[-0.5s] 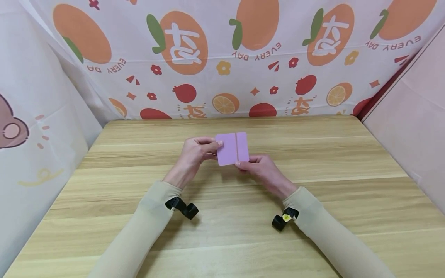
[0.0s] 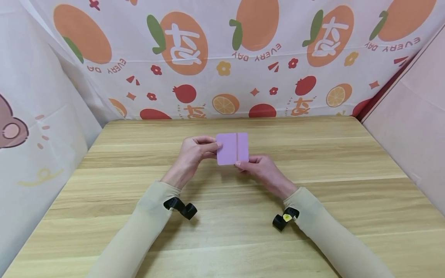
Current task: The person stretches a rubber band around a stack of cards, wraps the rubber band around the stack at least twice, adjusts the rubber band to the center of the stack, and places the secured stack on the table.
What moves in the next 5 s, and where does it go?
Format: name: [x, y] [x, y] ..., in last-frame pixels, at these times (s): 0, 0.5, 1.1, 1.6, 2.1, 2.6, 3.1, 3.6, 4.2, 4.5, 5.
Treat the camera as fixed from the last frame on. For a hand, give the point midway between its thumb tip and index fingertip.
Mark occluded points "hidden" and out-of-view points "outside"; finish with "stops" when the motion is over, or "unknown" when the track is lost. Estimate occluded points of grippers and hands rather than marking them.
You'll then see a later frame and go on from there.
stack of pink cards: [233, 149] [236, 156] [242, 161] [245, 167] [243, 162] [233, 151] [231, 146] [232, 148] stops
tan rubber band: [237, 148] [241, 156] [246, 161] [248, 167] [246, 162] [236, 151] [235, 146] [235, 147] stops
left hand: [210, 144] [214, 151] [219, 156] [222, 158] [220, 156] [210, 146] [208, 142] [209, 144] stops
right hand: [226, 164] [241, 142] [237, 147] [234, 150] [236, 147] [232, 155] [226, 160] [225, 163] stops

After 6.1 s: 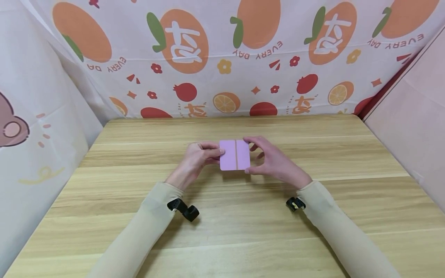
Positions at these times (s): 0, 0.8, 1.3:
left hand: [212, 150] [218, 159] [217, 161]

